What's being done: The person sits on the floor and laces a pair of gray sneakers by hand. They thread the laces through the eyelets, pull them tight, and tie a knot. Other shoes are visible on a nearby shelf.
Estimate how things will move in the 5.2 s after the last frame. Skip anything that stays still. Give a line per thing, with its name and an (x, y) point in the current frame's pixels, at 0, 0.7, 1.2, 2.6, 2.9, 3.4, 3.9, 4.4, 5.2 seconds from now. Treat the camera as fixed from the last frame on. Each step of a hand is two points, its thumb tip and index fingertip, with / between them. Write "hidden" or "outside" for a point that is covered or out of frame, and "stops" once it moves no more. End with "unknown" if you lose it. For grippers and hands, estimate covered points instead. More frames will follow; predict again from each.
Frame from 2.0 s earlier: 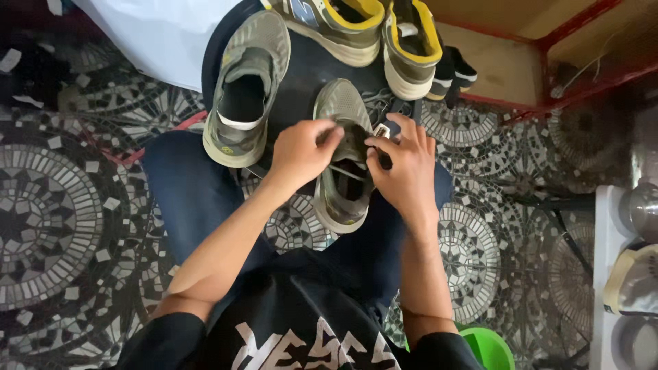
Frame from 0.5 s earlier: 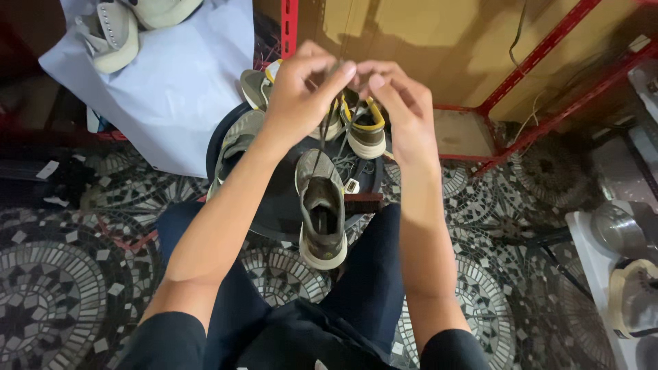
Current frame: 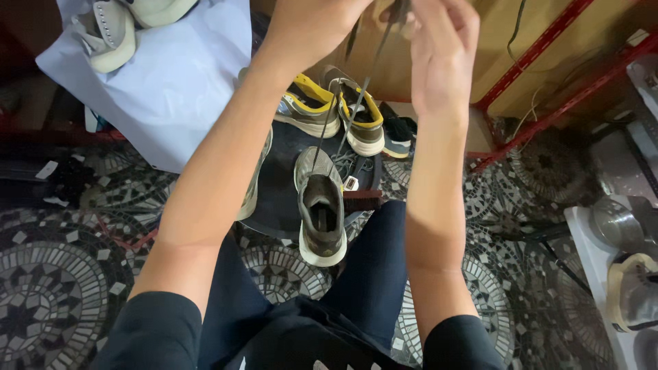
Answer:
gray shoelace: (368, 77) (385, 47) (387, 45) (298, 186) (325, 186) (323, 186) (321, 189) stops
left hand: outside/(353, 13) outside outside (321, 90)/(316, 121) (321, 167)/(313, 168) (317, 187)/(314, 185) (318, 183)/(313, 184) (317, 178)/(316, 178) (317, 172)/(316, 175)
right hand: outside/(413, 10) outside outside (379, 92)/(381, 95) (362, 146)/(363, 142) (326, 148)/(323, 149) (327, 174)/(327, 175) stops

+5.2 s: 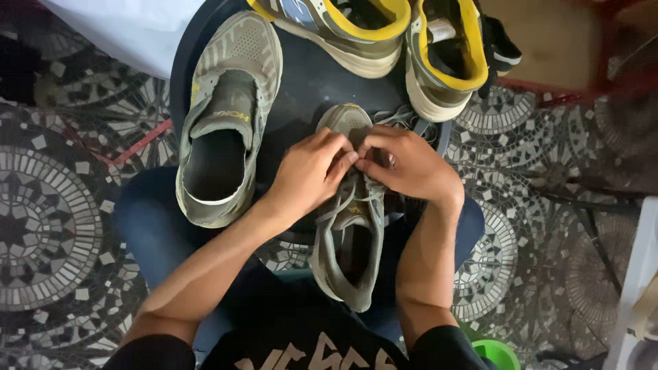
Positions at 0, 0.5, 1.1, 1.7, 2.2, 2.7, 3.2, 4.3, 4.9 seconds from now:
gray shoelace: (349, 181) (345, 182) (345, 194) (334, 208) (343, 168) (355, 183) (357, 184) (342, 191) (351, 212)
left hand: (353, 152)/(350, 153) (333, 144)/(343, 147) (347, 149)/(348, 147) (353, 155)/(354, 150) (359, 170)/(361, 148) (355, 169)/(361, 149) (352, 170)/(358, 150) (340, 217)/(317, 216) (357, 144)/(374, 124)
right hand: (363, 162)/(364, 160) (360, 160)/(365, 158) (358, 201)/(360, 185) (374, 240)/(381, 243) (346, 250)/(360, 251) (341, 266)/(352, 267) (339, 284)/(357, 283) (350, 295)/(357, 288) (359, 326)/(363, 319)

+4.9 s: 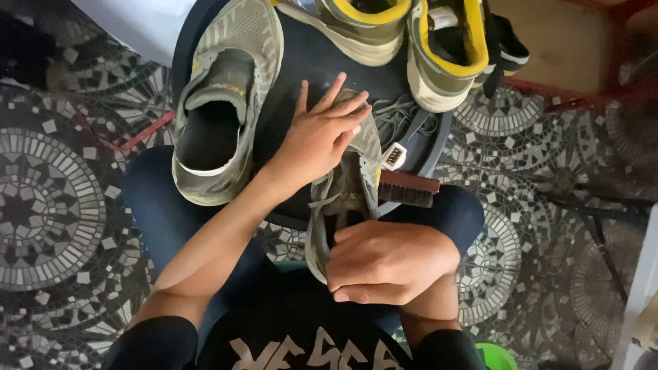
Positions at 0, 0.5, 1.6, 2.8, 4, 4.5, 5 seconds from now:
gray sneaker: (345, 189) (347, 185) (338, 190) (333, 181) (335, 187) stops
gray shoelace: (337, 188) (340, 188) (381, 152) (296, 164) (298, 176) (314, 182) (312, 182)
left hand: (353, 130)/(370, 111) (347, 130)/(368, 104) (347, 152)/(345, 127) (308, 69)/(312, 113) (193, 183)/(215, 220) (225, 204)/(249, 239) (190, 242)/(223, 274)
right hand: (337, 300)/(344, 296) (355, 309)/(358, 311) (430, 146)/(426, 137) (318, 214)/(311, 209) (348, 149)/(329, 156) (347, 157)/(329, 163) (365, 151)/(366, 143)

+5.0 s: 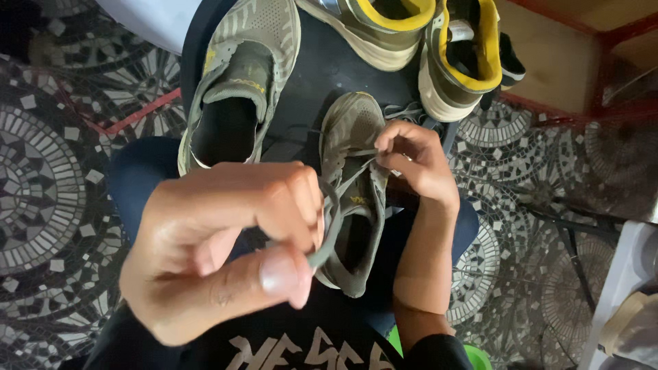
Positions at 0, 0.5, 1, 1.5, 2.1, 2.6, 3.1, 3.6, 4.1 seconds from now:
gray shoelace: (341, 190) (347, 192) (346, 190) (318, 195) (292, 167) (278, 133) (371, 158) (368, 149) (393, 146)
left hand: (293, 265)/(296, 290) (289, 336)/(283, 338) (285, 364)/(276, 359) (194, 282)/(206, 293) outside outside (308, 118)/(292, 136) (284, 127)/(264, 151) (276, 132)/(276, 149)
right hand: (378, 159)/(381, 151) (445, 161)/(455, 150) (483, 141)/(505, 117) (353, 180)/(357, 175) (431, 167)/(425, 175) (444, 152)/(440, 159) (467, 159)/(463, 171) (447, 166)/(440, 172) (481, 148)/(480, 168)

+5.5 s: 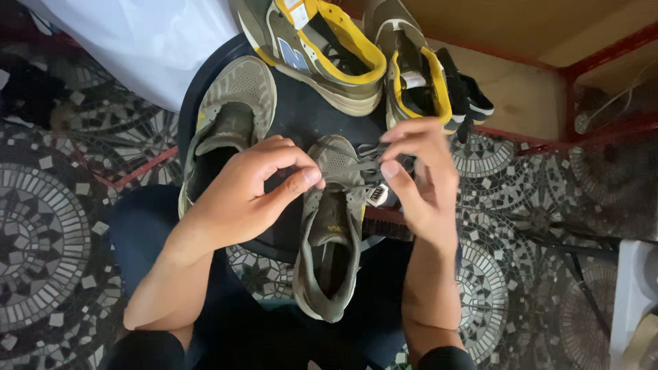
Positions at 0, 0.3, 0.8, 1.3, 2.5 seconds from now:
gray shoelace: (352, 188) (348, 174) (350, 156) (342, 145) (314, 172)
left hand: (316, 173)/(320, 186) (328, 162)/(340, 173) (337, 160)/(350, 157) (308, 179)/(305, 149) (315, 215)/(302, 163)
right hand: (390, 163)/(385, 167) (360, 183)/(355, 174) (338, 184)/(338, 188) (339, 158)/(342, 172) (307, 188)/(297, 193)

